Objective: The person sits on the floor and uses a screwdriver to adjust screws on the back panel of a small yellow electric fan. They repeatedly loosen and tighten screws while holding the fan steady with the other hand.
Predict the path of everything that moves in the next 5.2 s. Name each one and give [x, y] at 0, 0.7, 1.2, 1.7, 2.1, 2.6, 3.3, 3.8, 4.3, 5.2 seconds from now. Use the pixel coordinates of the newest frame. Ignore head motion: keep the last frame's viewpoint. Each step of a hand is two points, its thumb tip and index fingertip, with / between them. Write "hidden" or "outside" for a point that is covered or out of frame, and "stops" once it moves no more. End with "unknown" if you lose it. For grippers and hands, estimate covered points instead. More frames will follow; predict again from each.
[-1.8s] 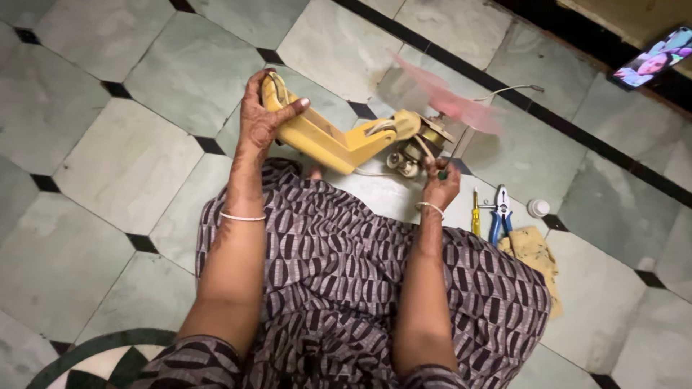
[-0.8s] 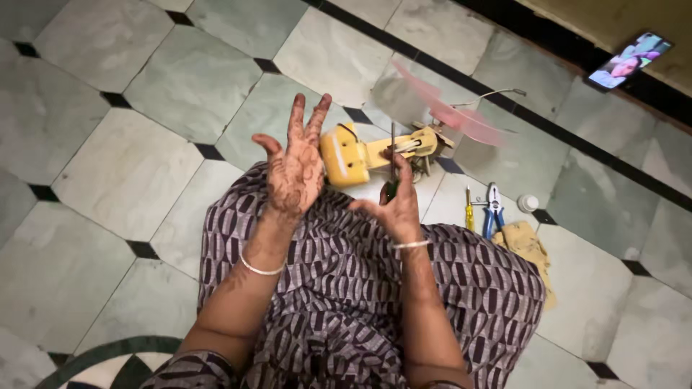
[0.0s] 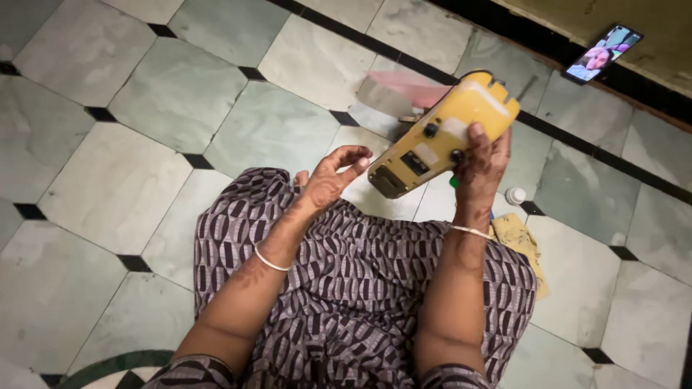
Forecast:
yellow electric fan with pink blades: [441, 132] [454, 132] [454, 132] [412, 140] [370, 152] [362, 129] [362, 146] [360, 150] stops
green-handled screwdriver: [487, 138] [502, 142] [500, 143] [458, 161] [394, 205] [460, 186] [414, 194] [408, 181] [416, 181] [424, 206]
left hand: [366, 163]/[369, 153] [402, 210]/[375, 154] [411, 201]/[379, 147] [361, 191]/[351, 129] [318, 190]/[315, 121] [309, 162]/[302, 100] [310, 149]/[305, 99] [328, 149]/[302, 107] [313, 124]/[301, 112] [287, 112]/[306, 104]
right hand: [479, 127]/[484, 107] [512, 117]/[498, 113] [507, 118]/[495, 108] [491, 133]/[466, 134] [432, 175]/[410, 175] [445, 171]/[448, 167] [399, 190]/[407, 180] [395, 189]/[406, 177] [401, 191]/[411, 175] [426, 194]/[431, 174]

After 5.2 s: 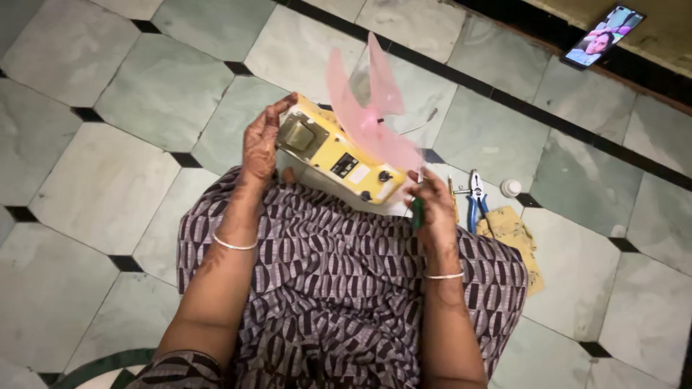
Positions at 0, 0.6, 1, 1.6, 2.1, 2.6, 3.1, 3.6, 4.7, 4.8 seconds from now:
yellow electric fan with pink blades: [348, 148] [357, 150] [358, 149] [357, 149] [360, 152] [366, 127] [364, 123] [365, 118] [361, 124] [362, 123]
green-handled screwdriver: [418, 200] [344, 221] [322, 224] [311, 221] [322, 215] [350, 200] [359, 191] [364, 196] [352, 188] [352, 186]
left hand: [273, 109]/[293, 100] [293, 116]/[303, 105] [287, 108]/[307, 107] [289, 108]/[310, 108] [309, 173]/[318, 108] [334, 164]/[316, 102] [335, 160]/[312, 100] [330, 161]/[308, 91] [328, 168]/[320, 110] [329, 168]/[321, 110]
right hand: [420, 188]/[424, 167] [359, 230]/[356, 219] [352, 231]/[348, 221] [348, 227]/[344, 216] [367, 217]/[348, 206] [392, 198]/[374, 194] [367, 196]/[368, 183] [388, 194]/[374, 177] [370, 195]/[368, 187] [376, 195]/[375, 189]

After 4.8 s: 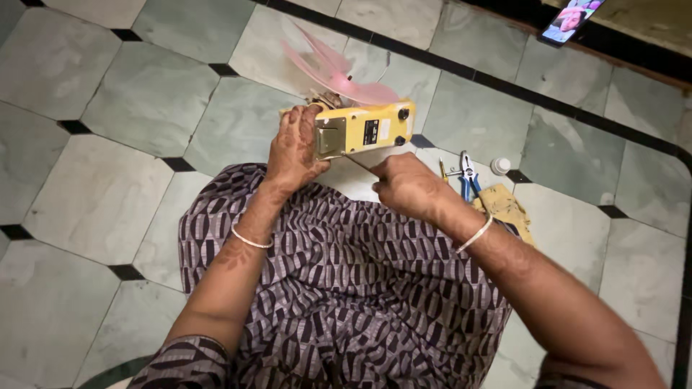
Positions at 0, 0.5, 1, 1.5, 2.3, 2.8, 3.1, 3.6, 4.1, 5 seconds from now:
yellow electric fan with pink blades: [357, 119] [353, 116] [353, 119] [351, 119] [349, 105] [350, 106] [349, 109] [351, 110] [352, 112] [352, 116]
green-handled screwdriver: [371, 171] [372, 186] [366, 175] [362, 165] [482, 165] [450, 173] stops
yellow tester screwdriver: [443, 172] [443, 172] [443, 172] [443, 172] [443, 172] [446, 175] [444, 152] [364, 176] [355, 161] [352, 150]
left hand: [326, 166]/[315, 108] [325, 165]/[307, 106] [325, 166]/[311, 109] [326, 167]/[311, 109] [316, 153]/[293, 94] [319, 152]/[297, 95] [321, 151]/[298, 98] [322, 157]/[299, 98] [324, 158]/[303, 100] [322, 167]/[302, 105]
right hand: [377, 189]/[374, 183] [391, 182]/[392, 174] [380, 184]/[369, 174] [378, 184]/[378, 170] [464, 173]/[467, 170] [439, 178]/[446, 179] [435, 163]/[433, 160] [360, 187]/[358, 174] [362, 172]/[362, 169] [376, 145]/[366, 155]

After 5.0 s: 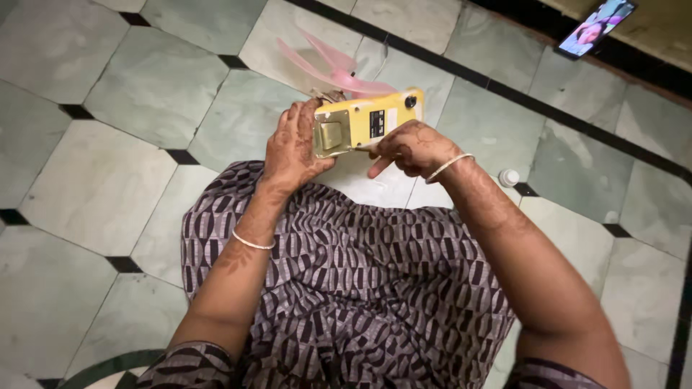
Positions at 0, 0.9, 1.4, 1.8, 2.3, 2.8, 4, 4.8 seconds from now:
yellow tester screwdriver: [373, 150] [365, 156] [372, 171] [371, 163] [363, 151] [379, 162] [367, 152] [367, 151]
left hand: [330, 164]/[313, 100] [330, 167]/[319, 106] [331, 161]/[311, 101] [329, 166]/[310, 105] [330, 166]/[312, 105] [327, 148]/[303, 92] [325, 157]/[306, 100] [331, 168]/[318, 107]
right hand: [386, 145]/[374, 154] [375, 165]/[378, 157] [367, 167]/[357, 174] [364, 163]/[360, 170] [369, 171]/[366, 167] [371, 171]/[376, 161] [368, 163]/[370, 157] [376, 171]/[376, 165]

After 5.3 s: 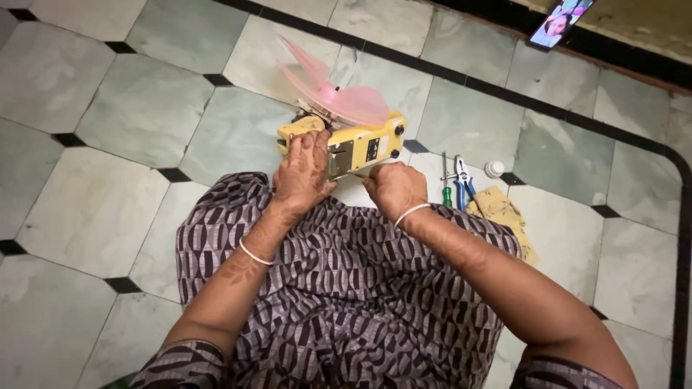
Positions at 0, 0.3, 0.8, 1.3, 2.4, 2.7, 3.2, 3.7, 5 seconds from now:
yellow tester screwdriver: [365, 178] [367, 181] [368, 185] [363, 179] [350, 162] [349, 159] [333, 150] [334, 154] [331, 156]
left hand: [333, 186]/[326, 132] [335, 188]/[333, 136] [334, 185]/[322, 129] [333, 183]/[316, 125] [331, 178]/[312, 124] stops
right hand: [364, 181]/[374, 186] [364, 184]/[375, 183] [376, 185]/[369, 189] [377, 193]/[369, 180] [342, 165]/[343, 152] [345, 165]/[342, 153] [340, 158]/[344, 150] [334, 165]/[334, 167] [334, 168]/[337, 169]

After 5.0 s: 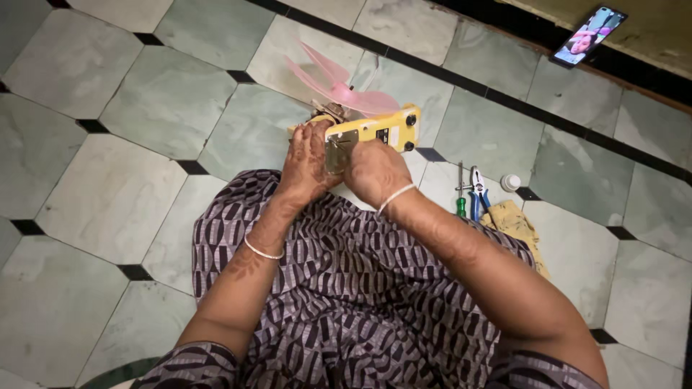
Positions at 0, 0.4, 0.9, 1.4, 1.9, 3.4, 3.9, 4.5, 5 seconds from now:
yellow tester screwdriver: [346, 152] [353, 147] [363, 140] [374, 133] [372, 166] [377, 158] [366, 151] [359, 158] [340, 151]
left hand: [345, 174]/[327, 121] [342, 169]/[324, 120] [337, 178]/[326, 124] [336, 174]/[318, 113] [335, 178]/[332, 118] [335, 178]/[330, 119] [340, 176]/[330, 118] [341, 164]/[320, 110] [333, 155]/[331, 116]
right hand: [348, 164]/[351, 166] [325, 160]/[337, 150] [349, 160]/[353, 155] [373, 145]/[379, 129] [364, 170]/[370, 160] [373, 161]/[377, 158] [364, 141]/[368, 145] [347, 156]/[359, 164] [348, 171]/[341, 154]

